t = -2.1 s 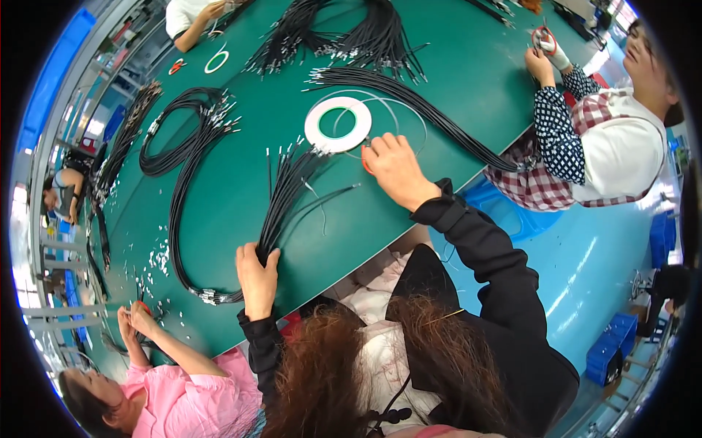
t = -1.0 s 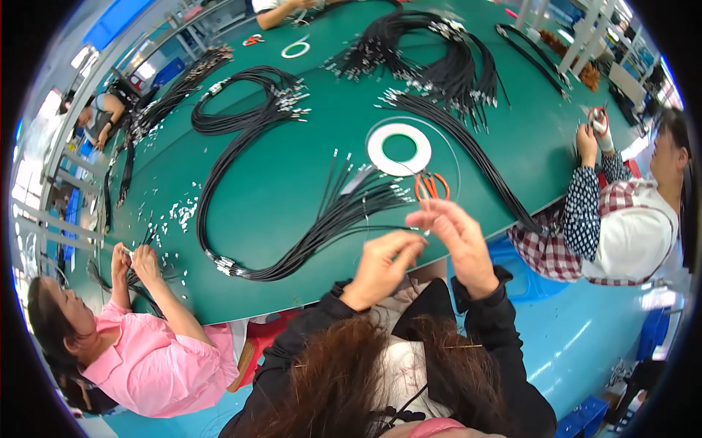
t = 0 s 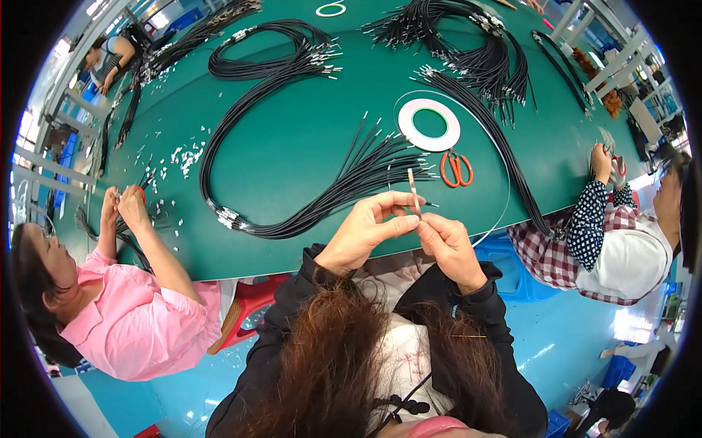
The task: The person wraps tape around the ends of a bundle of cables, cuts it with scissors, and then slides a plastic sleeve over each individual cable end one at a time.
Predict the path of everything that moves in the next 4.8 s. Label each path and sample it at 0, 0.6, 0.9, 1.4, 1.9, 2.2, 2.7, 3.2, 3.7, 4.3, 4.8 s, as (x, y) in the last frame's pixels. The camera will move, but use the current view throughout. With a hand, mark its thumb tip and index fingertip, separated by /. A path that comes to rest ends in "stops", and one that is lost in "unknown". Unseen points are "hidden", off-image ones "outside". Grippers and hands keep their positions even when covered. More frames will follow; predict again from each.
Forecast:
small clear plastic sleeve: (414, 188) (406, 219) (404, 211) (441, 196) (450, 196) (436, 201) (435, 201) (465, 202) (376, 213) (420, 198) (434, 191)
left hand: (416, 219)/(420, 208) (401, 209)/(402, 207) (376, 166)/(380, 165) (344, 132)/(353, 129) unknown
right hand: (422, 223)/(409, 230) (409, 227)/(401, 228) (413, 223)/(409, 226) (442, 205)/(438, 209) (452, 207)/(447, 209) (439, 209)/(436, 210) (439, 210)/(436, 210) (465, 210)/(457, 211) (394, 214)/(393, 212) (423, 206)/(416, 208) (436, 200)/(430, 201)

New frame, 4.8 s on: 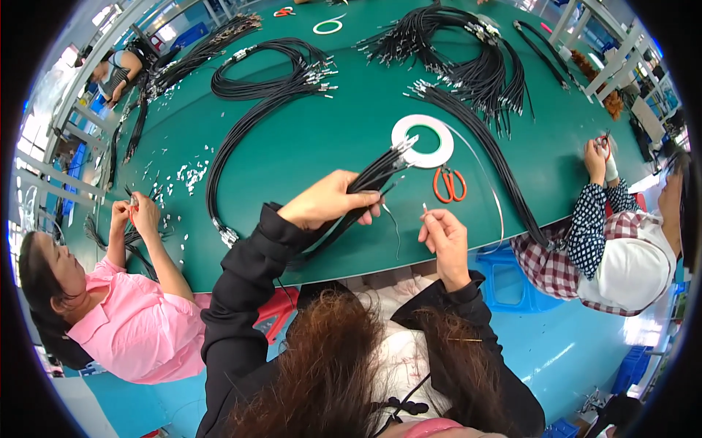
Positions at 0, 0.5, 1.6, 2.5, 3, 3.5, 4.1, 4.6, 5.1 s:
small clear plastic sleeve: (426, 208) (430, 198) (373, 232) (361, 226) (404, 206) (383, 203) (367, 213) (390, 194) (376, 199)
left hand: (381, 194)/(378, 200) (376, 202)/(375, 203) (360, 193)/(365, 196) (365, 204)/(366, 198) (361, 202)/(364, 201) (360, 201)/(363, 201) (364, 202)/(364, 195) stops
right hand: (428, 217)/(422, 218) (430, 206)/(423, 205) (382, 225)/(377, 223) (381, 218)/(378, 215) (403, 204)/(398, 203) (387, 208)/(386, 203) (380, 216)/(377, 212) (398, 204)/(392, 205) (384, 207)/(381, 211)

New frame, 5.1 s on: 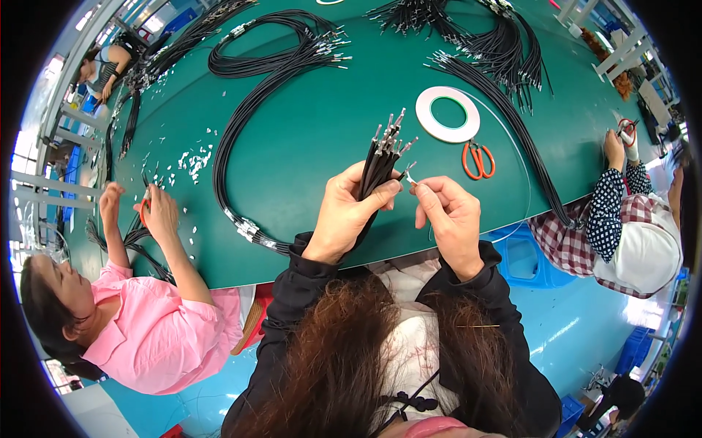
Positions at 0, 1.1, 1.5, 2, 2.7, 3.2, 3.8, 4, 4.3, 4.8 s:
left hand: (396, 187)/(396, 176) (399, 190)/(400, 176) (401, 194)/(402, 181) (403, 196)/(403, 182) (405, 194)/(400, 190) (405, 198)/(400, 191) (404, 201)/(400, 188) (402, 196)/(397, 186) (405, 194)/(398, 184) (407, 194)/(404, 176)
right hand: (422, 190)/(417, 193) (420, 186)/(412, 185) (417, 189)/(413, 187) (417, 187)/(414, 186) (419, 184)/(420, 181) (418, 187)/(418, 183) (417, 187)/(419, 185) (414, 185)/(414, 180) (418, 182)/(417, 165) (422, 185)/(416, 174)

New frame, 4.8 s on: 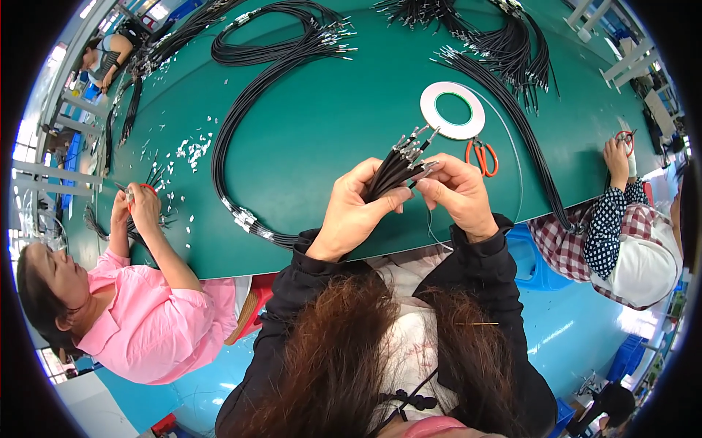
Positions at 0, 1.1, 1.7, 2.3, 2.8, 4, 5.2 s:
bundle of black cables with white labels: (246, 219) (237, 229) (242, 227) (242, 227) (236, 229) (230, 229) (229, 229)
small clear plastic sleeve: (414, 184) hidden (405, 174) (396, 178) (393, 180) (404, 186) (405, 186)
left hand: (404, 195)/(402, 176) (394, 188)/(391, 172) (392, 184)/(386, 174) (386, 186)/(388, 176) (384, 188)/(389, 181) (393, 192)/(395, 180) (392, 200)/(387, 175)
right hand: (420, 186)/(415, 174) (411, 183)/(412, 168) (405, 186)/(409, 167) (399, 186)/(398, 169) (398, 185)/(393, 174) (405, 187)/(404, 179) (408, 189)/(408, 179)

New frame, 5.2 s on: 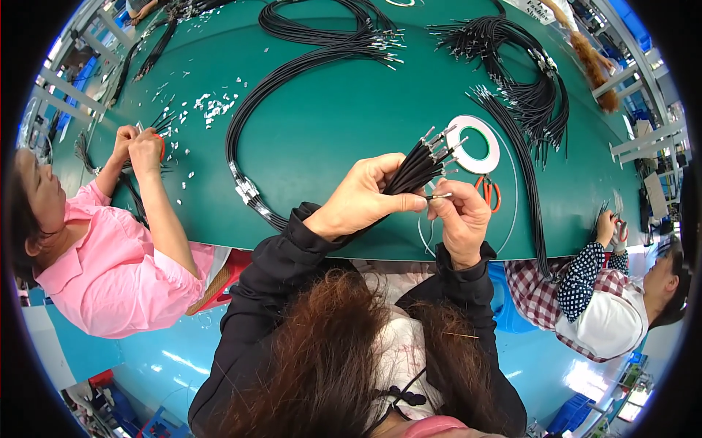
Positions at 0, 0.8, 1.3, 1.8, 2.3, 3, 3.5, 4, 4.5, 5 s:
bundle of black cables with white labels: (248, 191) (253, 187) (255, 189) (264, 190) (263, 191) (262, 190) (256, 189) stops
small clear plastic sleeve: (432, 197) (420, 191) (415, 187) (426, 171) (461, 175) (444, 185) (428, 200) (413, 211) (431, 214) (428, 204)
left hand: (422, 206)/(422, 183) (416, 197)/(412, 182) (409, 197)/(411, 181) (408, 184)/(408, 173) (418, 180)/(419, 177) (424, 193)/(423, 185) (421, 193)/(420, 179) (421, 192)/(422, 178) (419, 190)/(418, 181) (416, 188)/(418, 182)
right hand: (434, 200)/(438, 191) (428, 196)/(425, 189) (426, 197)/(422, 190) (438, 181)/(428, 181) (466, 190)/(456, 184) (450, 196)/(447, 192) (441, 207)/(444, 203) (428, 217)/(432, 211) (436, 217)/(440, 210) (434, 212)/(437, 205)

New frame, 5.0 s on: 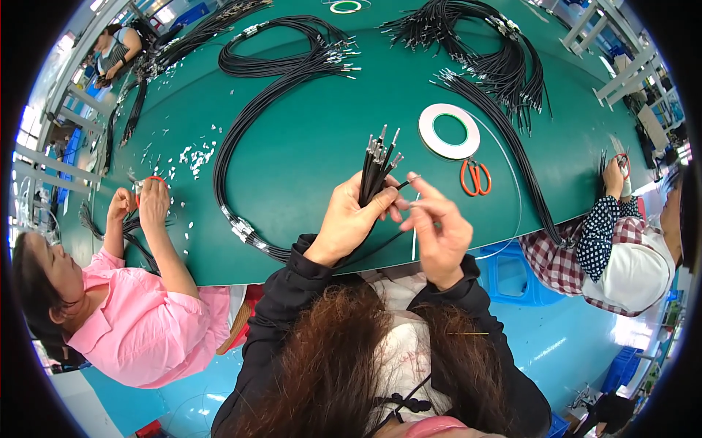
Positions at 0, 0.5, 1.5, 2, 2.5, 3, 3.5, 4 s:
small clear plastic sleeve: (407, 204) (399, 204) (403, 198) (402, 203) (403, 206) (400, 203) (407, 186) (398, 187)
left hand: (392, 191)/(394, 184) (395, 190)/(395, 180) (389, 193)/(390, 184) (396, 196)/(397, 191) (394, 206)/(394, 189) (392, 207)/(391, 191) (386, 189)/(389, 186) (390, 195)/(391, 186)
right hand: (415, 211)/(416, 203) (414, 210)/(413, 205) (408, 208)/(406, 206) (404, 211)/(405, 207) (409, 210)/(408, 206) (405, 208)/(407, 202) (413, 192)/(413, 188) (406, 193)/(406, 189)

